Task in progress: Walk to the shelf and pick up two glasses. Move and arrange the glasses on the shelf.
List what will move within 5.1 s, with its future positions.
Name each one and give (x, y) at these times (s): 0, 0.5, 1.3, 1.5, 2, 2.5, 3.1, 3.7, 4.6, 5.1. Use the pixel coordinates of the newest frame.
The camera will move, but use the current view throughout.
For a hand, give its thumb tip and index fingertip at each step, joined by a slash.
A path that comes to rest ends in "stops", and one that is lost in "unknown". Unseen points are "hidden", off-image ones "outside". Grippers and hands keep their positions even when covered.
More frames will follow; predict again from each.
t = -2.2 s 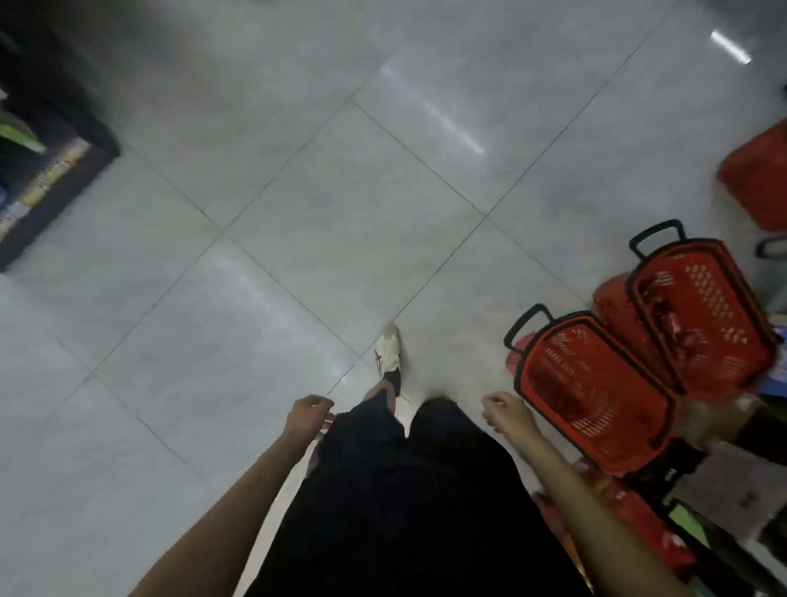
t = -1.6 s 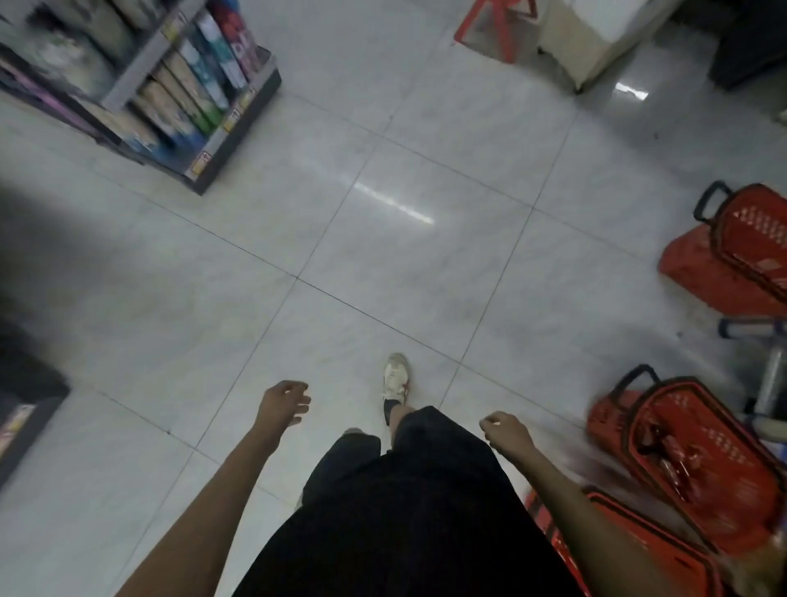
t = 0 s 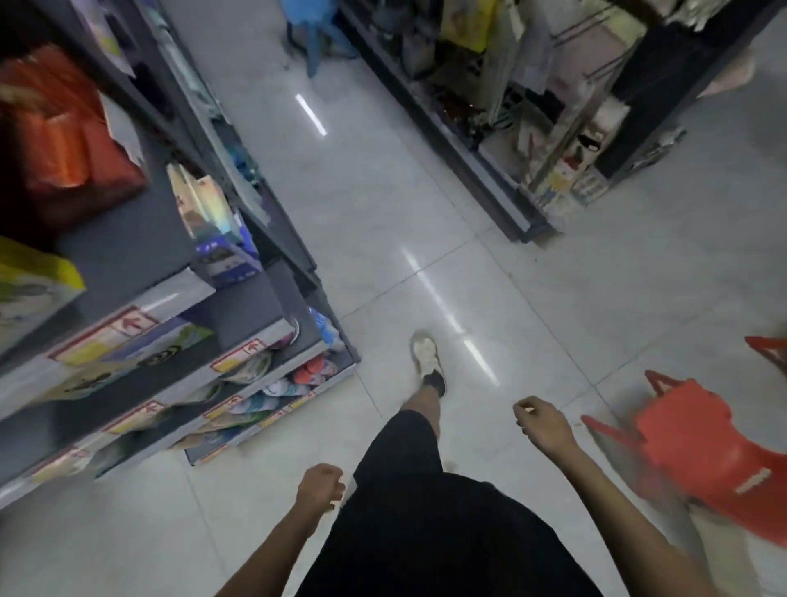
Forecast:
left hand: (339, 482)/(341, 489) (359, 225)/(361, 220) (300, 96)/(303, 93) (277, 60)/(278, 53) outside outside outside outside outside outside
right hand: (516, 411)/(513, 415) (529, 247)/(528, 249) outside outside outside outside outside outside outside outside

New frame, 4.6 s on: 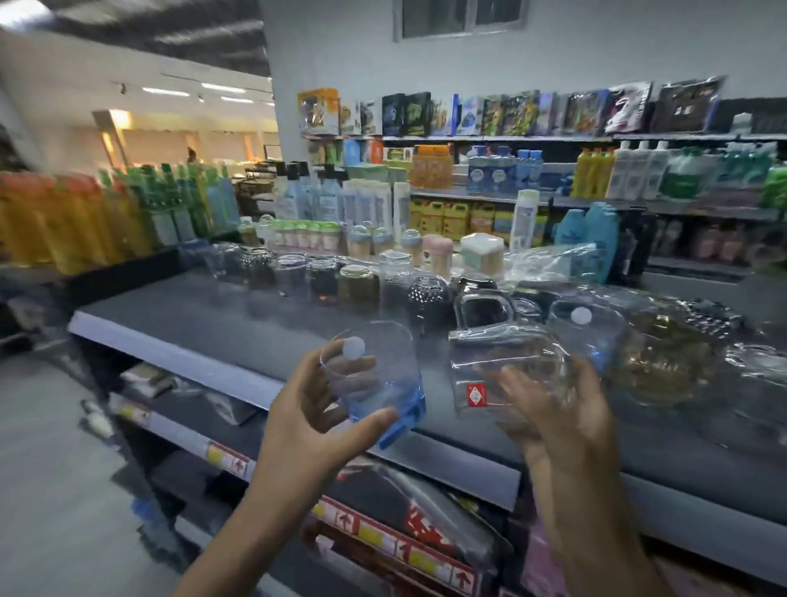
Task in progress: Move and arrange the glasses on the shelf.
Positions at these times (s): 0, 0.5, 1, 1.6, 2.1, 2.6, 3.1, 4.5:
blue-tinted glass tumbler: (375, 382) (141, 330) (112, 278) (148, 259) (152, 262) (155, 263) (154, 264) (145, 262)
clear glass mug with red sticker: (507, 369) (222, 321) (157, 282) (175, 280) (176, 293) (171, 296) (168, 296) (190, 270)
left hand: (390, 421)/(360, 351) (138, 347)/(128, 303) (121, 290)/(103, 261) (155, 267)/(137, 246) (160, 267)/(145, 250) (162, 270)/(149, 253) (162, 270)/(149, 252) (162, 285)/(169, 258)
right hand: (504, 384)/(527, 342) (176, 319)/(230, 301) (113, 272)/(165, 270) (143, 267)/(179, 264) (146, 280)/(178, 279) (142, 287)/(175, 280) (140, 287)/(170, 280) (158, 270)/(198, 251)

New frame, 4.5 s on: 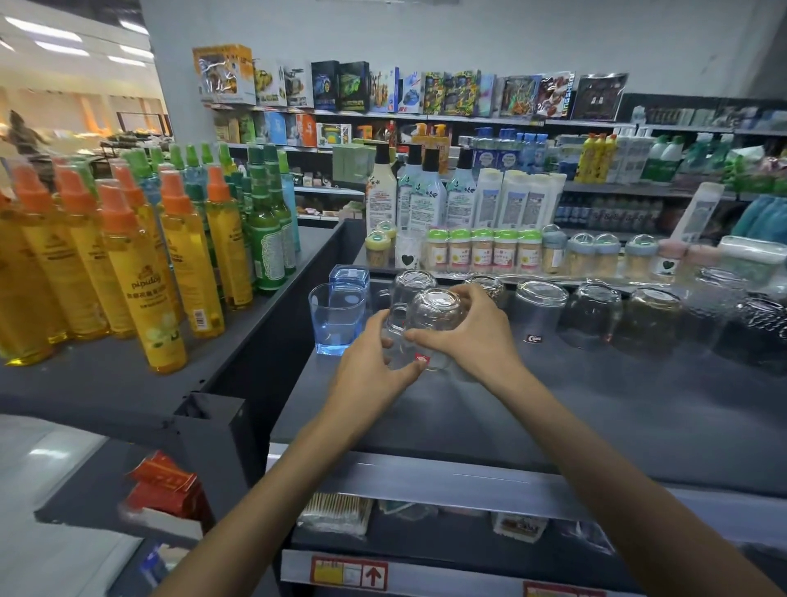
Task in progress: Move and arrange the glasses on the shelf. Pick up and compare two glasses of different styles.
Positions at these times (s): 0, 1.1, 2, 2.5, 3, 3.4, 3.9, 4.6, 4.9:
clear glass mug with red sticker: (433, 325) (409, 328) hidden hidden hidden hidden hidden hidden hidden
left hand: (427, 361)/(393, 310) (410, 384)/(389, 357) outside outside outside outside outside outside outside
right hand: (405, 335)/(446, 294) (377, 337)/(422, 295) outside outside outside outside outside outside outside

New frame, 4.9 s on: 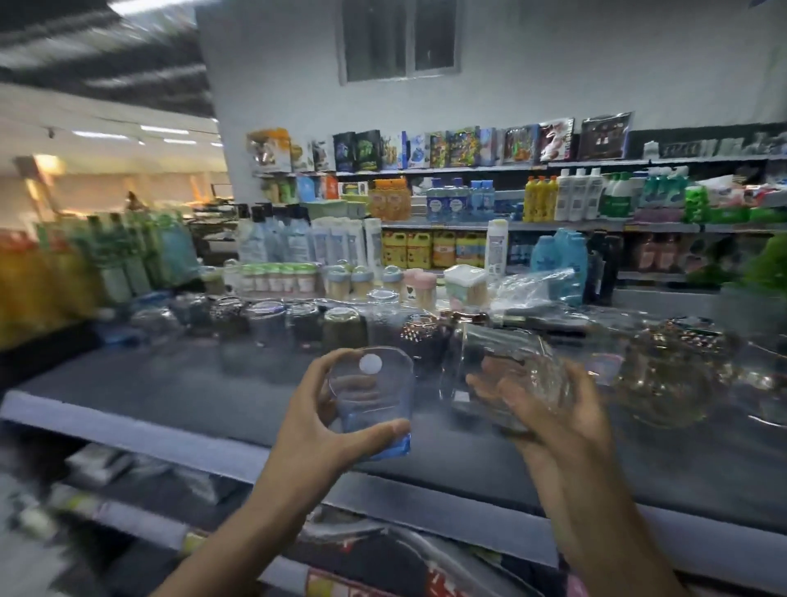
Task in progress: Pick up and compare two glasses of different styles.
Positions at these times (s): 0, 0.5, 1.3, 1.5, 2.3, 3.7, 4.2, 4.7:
blue-tinted glass tumbler: (371, 401) (100, 387) (30, 354) (37, 350) (51, 347) (40, 347) stops
clear rounded glass cup: (504, 375) (203, 360) (99, 348) (89, 349) (91, 368) (84, 350) (90, 348) (159, 364)
left hand: (405, 431)/(369, 361) (108, 406)/(88, 359) (45, 358)/(20, 333) (50, 354)/(21, 332) (66, 347)/(41, 333) (52, 405)/(64, 395) (57, 399)/(65, 396) (140, 390)/(173, 347)
right hand: (506, 408)/(529, 345) (194, 362)/(227, 344) (86, 338)/(119, 334) (76, 343)/(110, 335) (58, 355)/(128, 351) (62, 365)/(102, 324) (69, 364)/(107, 322) (131, 384)/(171, 337)

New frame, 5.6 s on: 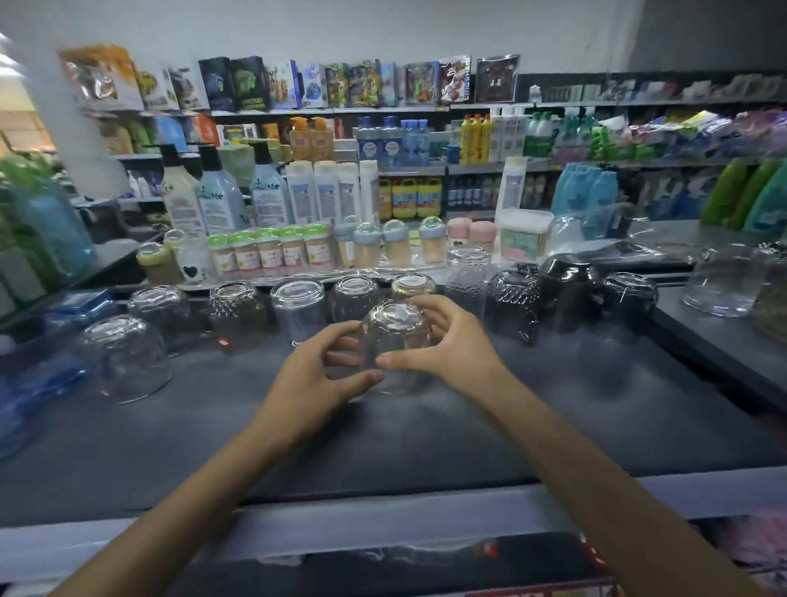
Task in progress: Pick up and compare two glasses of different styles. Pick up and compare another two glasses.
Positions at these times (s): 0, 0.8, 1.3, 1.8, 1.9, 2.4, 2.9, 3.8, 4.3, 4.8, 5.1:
clear rounded glass cup: (396, 345) (356, 335) stops
clear glass with purple-tinted base: (726, 278) (726, 278) (726, 278) (726, 278) (723, 276) (711, 283) (766, 276) (459, 423) (224, 393) (283, 348) (288, 348)
amber ribbed glass mug: hidden outside outside outside outside outside outside (645, 375) (356, 394) (365, 389) (369, 388)
left hand: (382, 380)/(368, 330) (331, 366)/(312, 319) (751, 405)/(750, 359) (768, 295)/(739, 236) (764, 294)/(726, 235) (733, 303)/(714, 262) outside/(766, 242) (521, 447)/(436, 375) (249, 414)/(206, 367) (309, 359)/(271, 328) (311, 359)/(274, 332)
right hand: (383, 369)/(408, 309) (381, 373)/(413, 315) outside outside outside outside outside (677, 367)/(582, 352) (382, 382)/(356, 370) (394, 362)/(373, 348) (400, 371)/(369, 358)

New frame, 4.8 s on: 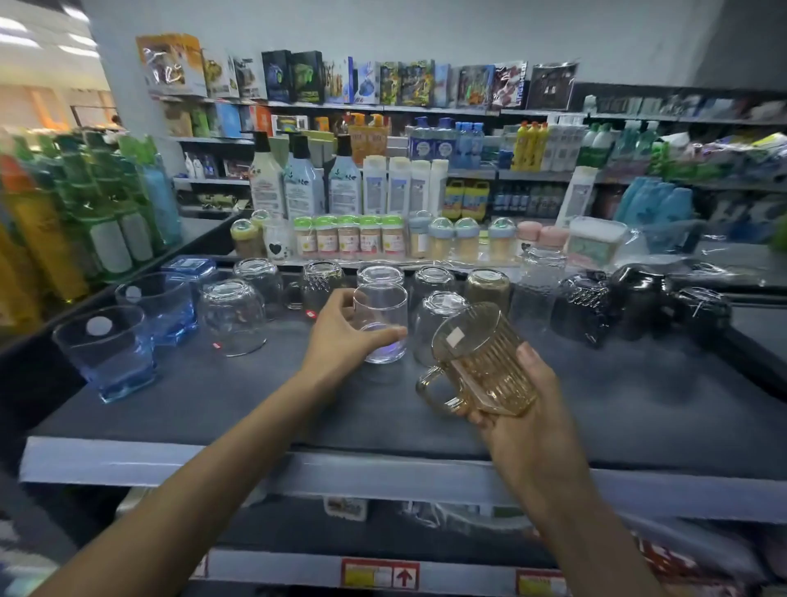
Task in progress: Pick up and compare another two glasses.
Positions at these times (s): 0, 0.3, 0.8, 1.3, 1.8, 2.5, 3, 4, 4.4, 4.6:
amber ribbed glass mug: (483, 362) (484, 362) (480, 368) (541, 387) (352, 332) (290, 322) (289, 322) (406, 351) hidden hidden
left hand: (407, 336)/(369, 305) (402, 337)/(367, 310) (405, 336)/(367, 305) (506, 385)/(487, 330) (343, 348)/(328, 302) (286, 339)/(280, 309) (295, 340)/(281, 306) (677, 400)/(670, 363) outside outside
right hand: (514, 341)/(478, 330) (509, 351)/(474, 339) (500, 351)/(471, 343) (544, 357)/(525, 354) (350, 343)/(369, 284) (267, 321)/(311, 293) (266, 319)/(318, 291) (744, 425)/(741, 389) outside outside

